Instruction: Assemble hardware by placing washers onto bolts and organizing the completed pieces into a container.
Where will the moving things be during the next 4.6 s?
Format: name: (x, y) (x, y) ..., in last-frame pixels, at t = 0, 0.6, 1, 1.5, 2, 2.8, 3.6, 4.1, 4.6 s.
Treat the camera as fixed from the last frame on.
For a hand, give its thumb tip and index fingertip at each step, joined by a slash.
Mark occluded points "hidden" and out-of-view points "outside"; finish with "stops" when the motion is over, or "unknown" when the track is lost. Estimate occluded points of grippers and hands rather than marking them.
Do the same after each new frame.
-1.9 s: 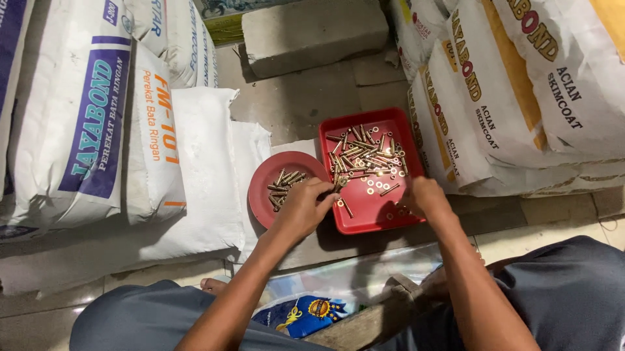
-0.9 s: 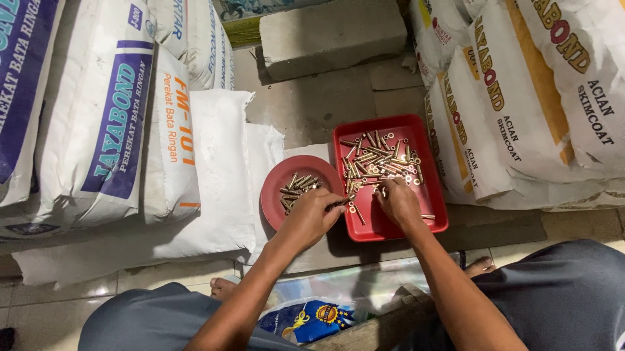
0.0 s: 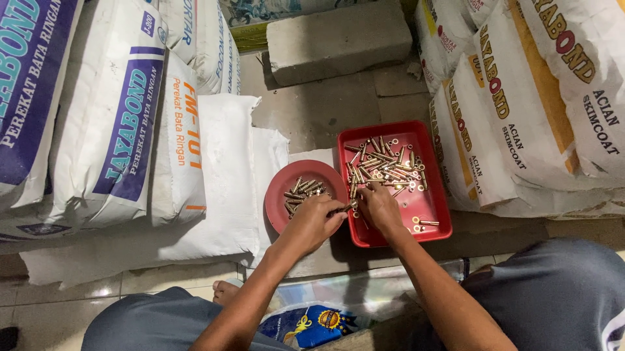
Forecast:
small brass nut: hidden hidden (363, 180) (361, 198) (360, 198) (357, 197) (366, 197) stops
left hand: (342, 218)/(347, 210) (344, 218)/(348, 211) (344, 213)/(347, 204) (345, 208)/(351, 200) (347, 208)/(350, 201) (348, 205)/(352, 198) (350, 209)/(355, 204) stops
right hand: (360, 205)/(358, 196) (361, 205)/(361, 200) (364, 185)/(362, 173) (364, 203)/(361, 189) (364, 198)/(360, 191) (362, 197)/(362, 185) (371, 201)/(371, 193) stops

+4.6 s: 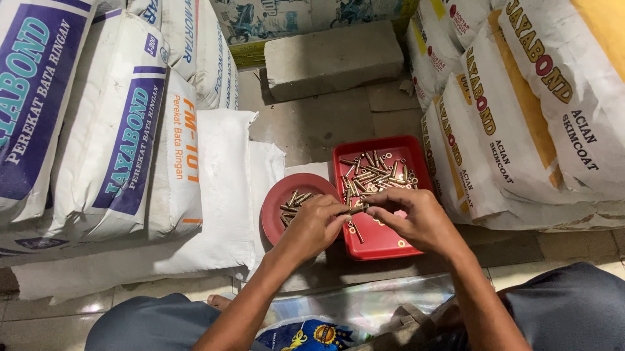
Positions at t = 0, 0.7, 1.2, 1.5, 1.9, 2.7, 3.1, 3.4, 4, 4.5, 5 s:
brass anchor bolt: (355, 210) (355, 208) (357, 210) (357, 211) (358, 213) (346, 201) (321, 208) hidden hidden hidden hidden
left hand: (348, 218)/(352, 213) (345, 217)/(349, 211) (346, 218)/(350, 212) (347, 219)/(351, 214) (347, 220)/(350, 214) (338, 191)/(334, 216) (314, 206)/(317, 219) (314, 221)/(307, 203) (356, 210)/(356, 205) (348, 193)/(351, 191) (341, 193)/(344, 190)
right hand: (371, 209)/(365, 201) (371, 216)/(365, 205) (379, 193)/(380, 219) (373, 199)/(375, 222) (373, 200)/(373, 216) (354, 199)/(353, 199) (327, 203)/(326, 207) (363, 221)/(367, 217) (361, 220)/(364, 220) stops

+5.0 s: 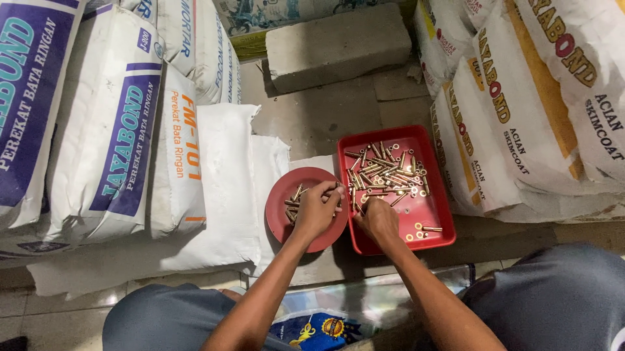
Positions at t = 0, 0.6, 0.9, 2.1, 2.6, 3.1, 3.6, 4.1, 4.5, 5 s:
brass anchor bolt: hidden (383, 193) (379, 186) (364, 186) (366, 187) (373, 195) (370, 195) (364, 194) (362, 191) (354, 180)
left hand: (340, 191)/(344, 188) (356, 193)/(355, 189) (360, 183)/(366, 172) (363, 181)/(362, 176) (356, 181)/(352, 178) (377, 205)/(378, 194) (371, 201)/(373, 193) (364, 203)/(367, 194) (362, 200)/(365, 192) (351, 185)/(353, 179)
right hand: (360, 215)/(364, 213) (385, 197)/(385, 195) (389, 193)/(388, 189) (373, 199)/(374, 190) (374, 198)/(376, 185) (384, 193)/(383, 188) (394, 188)/(392, 191) (393, 213)/(396, 209) (386, 194)/(388, 191) (385, 195)/(386, 187)

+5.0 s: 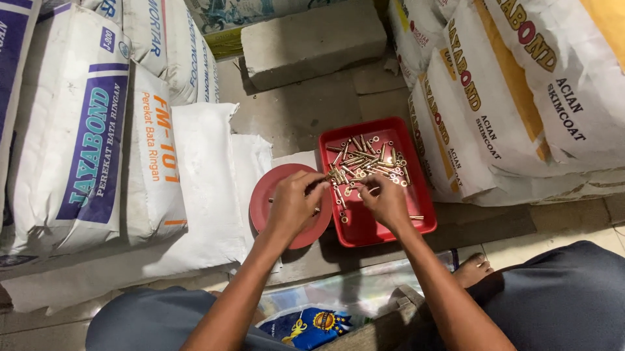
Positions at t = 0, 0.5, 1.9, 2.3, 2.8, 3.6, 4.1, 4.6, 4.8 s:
brass anchor bolt: (327, 179) (320, 184) (322, 180) (314, 174) (312, 179) (324, 180) stops
small brass nut: hidden hidden hidden hidden (345, 189) (334, 178) stops
left hand: (325, 185)/(326, 179) (316, 192)/(320, 186) (320, 189)/(323, 181) (312, 183)/(314, 176) (309, 186)/(312, 178) (317, 188)/(321, 181) stops
right hand: (361, 192)/(362, 184) (363, 206)/(366, 202) (329, 169)/(325, 163) (339, 205)/(338, 196) (341, 198)/(342, 192) (339, 180)/(335, 171) (334, 182)/(332, 167) (337, 183)/(340, 176) (338, 180)/(342, 184)

